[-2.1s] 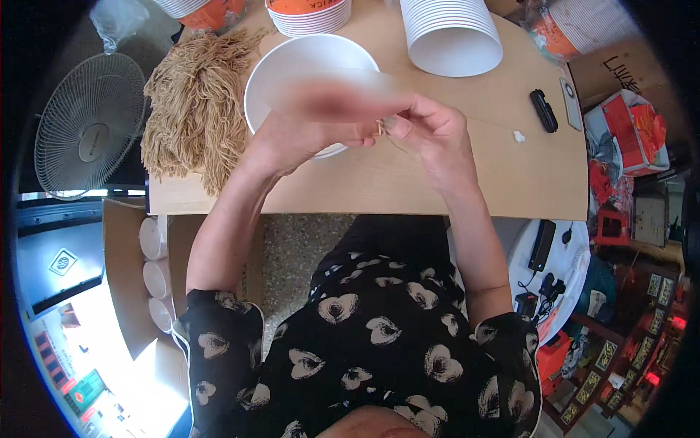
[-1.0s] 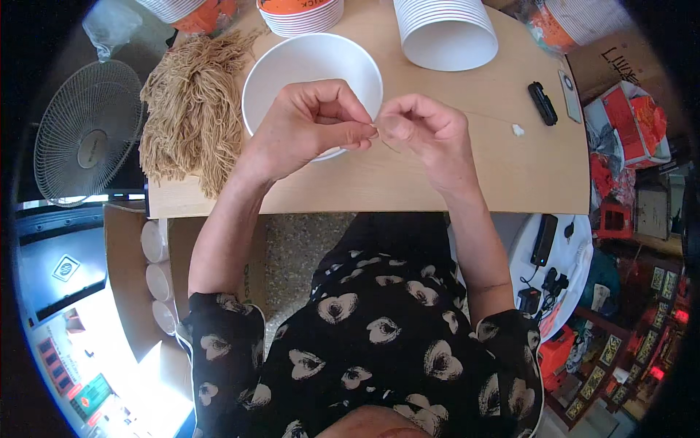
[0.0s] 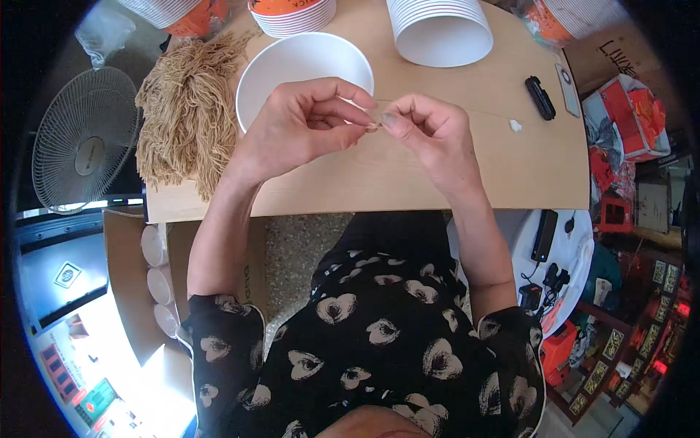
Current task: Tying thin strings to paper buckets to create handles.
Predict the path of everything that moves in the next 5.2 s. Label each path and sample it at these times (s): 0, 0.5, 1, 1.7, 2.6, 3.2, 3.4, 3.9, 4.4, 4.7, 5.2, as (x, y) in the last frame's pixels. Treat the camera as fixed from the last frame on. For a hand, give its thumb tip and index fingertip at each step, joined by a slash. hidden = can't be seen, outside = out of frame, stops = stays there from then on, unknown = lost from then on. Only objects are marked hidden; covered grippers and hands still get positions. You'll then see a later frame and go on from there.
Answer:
thin tan string: (375, 126) (368, 122) (372, 118) (365, 120) (383, 115) (400, 115) (405, 115) (333, 145) (327, 227) (291, 193) (301, 179)
left hand: (357, 136)/(367, 109) (355, 134)/(360, 117) (351, 126)/(354, 120) (340, 134)/(343, 132) (356, 127)/(357, 119) (338, 142)/(346, 129) (339, 140)/(344, 131) (270, 105)/(248, 67) (295, 47)/(316, 33) (243, 93)/(238, 73) (279, 173)/(285, 160)
right hand: (387, 117)/(385, 123) (389, 116)/(386, 122) (389, 113)/(387, 117) (386, 109)/(386, 118) (406, 115)/(389, 79) (492, 95)/(483, 52) (494, 98)/(485, 55) (496, 191)/(490, 182) (456, 260)/(450, 258) (436, 184)/(427, 178) (323, 196)/(313, 169)

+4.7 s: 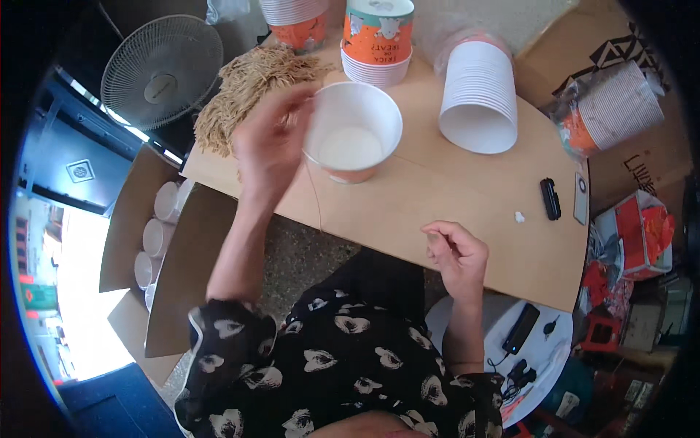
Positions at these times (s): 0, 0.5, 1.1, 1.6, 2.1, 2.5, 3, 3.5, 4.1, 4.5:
orange Halloween paper bucket with white inside: (352, 130) (352, 130) (352, 130) (352, 130) (366, 116) (365, 110) stops
thin tan string: (315, 197) (322, 200) (316, 198) (329, 187) (357, 179) (363, 171) (360, 182) (349, 174) (366, 175) (366, 177)
left hand: (311, 110)/(313, 95) (309, 186)/(316, 179) (311, 168)/(311, 165) (300, 130)/(311, 132) (330, 101)/(334, 107) (330, 88)/(334, 92) (380, 245)/(402, 227) (390, 236)/(393, 232) (425, 221)/(421, 221) (425, 226)/(425, 225)
right hand: (428, 235)/(422, 229) (335, 219)/(335, 195) (325, 205)/(326, 199) (348, 230)/(337, 232) (383, 240)/(373, 245) (398, 241)/(386, 247) (394, 247)/(387, 256) (442, 234)/(441, 230) (516, 215)/(518, 211) (467, 221)/(461, 225)

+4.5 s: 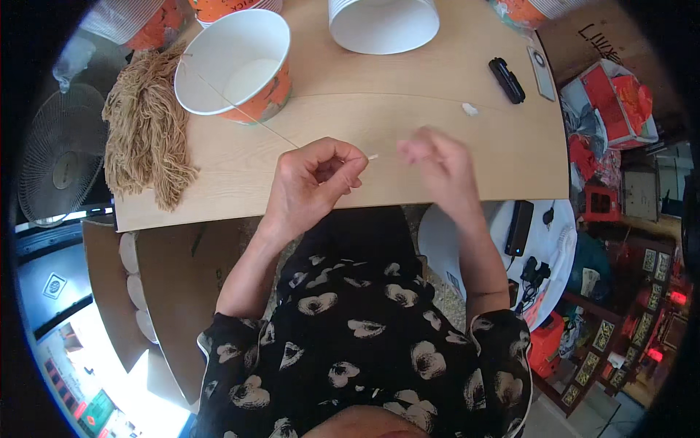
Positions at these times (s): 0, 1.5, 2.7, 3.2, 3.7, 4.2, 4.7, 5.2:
orange Halloween paper bucket with white inside: (234, 67) (234, 67) (240, 81) (241, 81) (237, 84) (232, 85) (235, 77) (219, 78)
thin tan string: (276, 134) (213, 126) (202, 89) (207, 85) (208, 84) (207, 90) (212, 88) (219, 88)
left hand: (361, 165)/(362, 164) (250, 173)/(247, 165) (245, 147)/(238, 144) (248, 134)/(244, 135) (249, 130)/(244, 131) (251, 126)/(245, 127) (249, 132)/(243, 131) (197, 86)/(190, 70)
right hand: (414, 139)/(410, 146) (259, 148)/(277, 166) (268, 111)/(262, 99) (272, 114)/(259, 93) (271, 115)/(258, 97) (265, 99)/(254, 87) (261, 106)/(262, 107) (260, 89)/(264, 92)

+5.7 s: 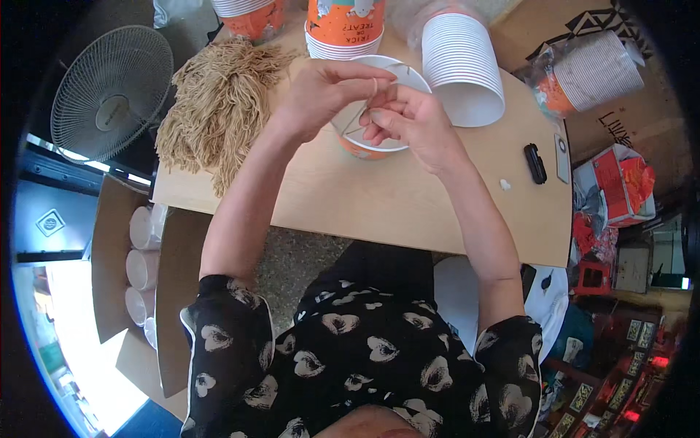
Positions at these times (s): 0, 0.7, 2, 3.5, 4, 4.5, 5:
thin tan string: (373, 93) (375, 116) (375, 127) (382, 120) (381, 121) (384, 116) (376, 109)
left hand: (375, 83)/(384, 76) (361, 109)/(363, 108) (374, 124)/(375, 127) (373, 129)/(375, 102) (370, 123)/(368, 114) (366, 120)/(369, 123) (369, 123)/(371, 124)
right hand: (376, 112)/(371, 118) (386, 115)/(375, 111) (396, 115)/(391, 117) (387, 109)/(377, 110) (380, 111)/(374, 115) (397, 106)/(391, 96) (381, 135)/(389, 127)

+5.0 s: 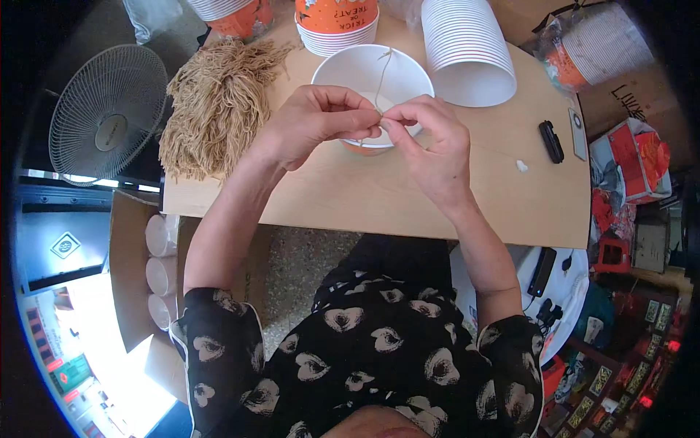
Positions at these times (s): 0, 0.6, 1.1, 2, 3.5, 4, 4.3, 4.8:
left hand: (372, 115)/(375, 115) (370, 112)/(373, 113) (371, 113)/(375, 111) (376, 119)/(377, 116) (377, 122)/(380, 116) (375, 129)/(375, 120) stops
right hand: (387, 126)/(394, 117) (402, 120)/(403, 115) (391, 125)/(396, 119) (391, 126)/(397, 123) (398, 112)/(395, 105) (391, 124)/(388, 116) (399, 114)/(394, 108) (391, 118)/(389, 118)

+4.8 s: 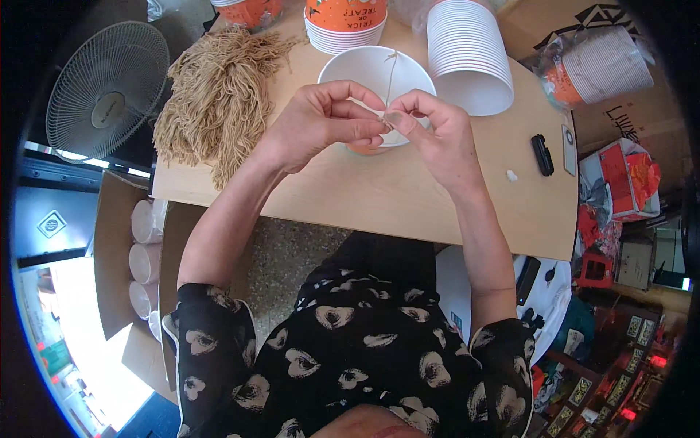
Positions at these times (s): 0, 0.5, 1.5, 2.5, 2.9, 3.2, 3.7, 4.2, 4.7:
orange Halloween paper bucket with white inside: (376, 96) (376, 96) (376, 96) (376, 96) (376, 96) (376, 96) (376, 96) (405, 96) (418, 91)
thin tan string: (387, 107) (388, 111) (392, 108) (387, 119) (412, 112) (412, 132) (408, 136) (409, 148) (452, 123)
left hand: (376, 128)/(378, 112) (377, 128)/(380, 108) (379, 120)/(381, 122) (366, 127)/(366, 123) (357, 134)/(358, 125) (357, 138)/(362, 125) (350, 139)/(360, 134) (344, 138)/(360, 133) (346, 65)/(354, 51)
right hand: (391, 116)/(389, 116) (400, 106)/(397, 110) (400, 114)/(400, 111) (401, 123)/(408, 118) (465, 100)/(462, 95) (457, 137)/(459, 130) (459, 114)/(445, 113) (433, 76)/(438, 82) (466, 109)/(461, 85)

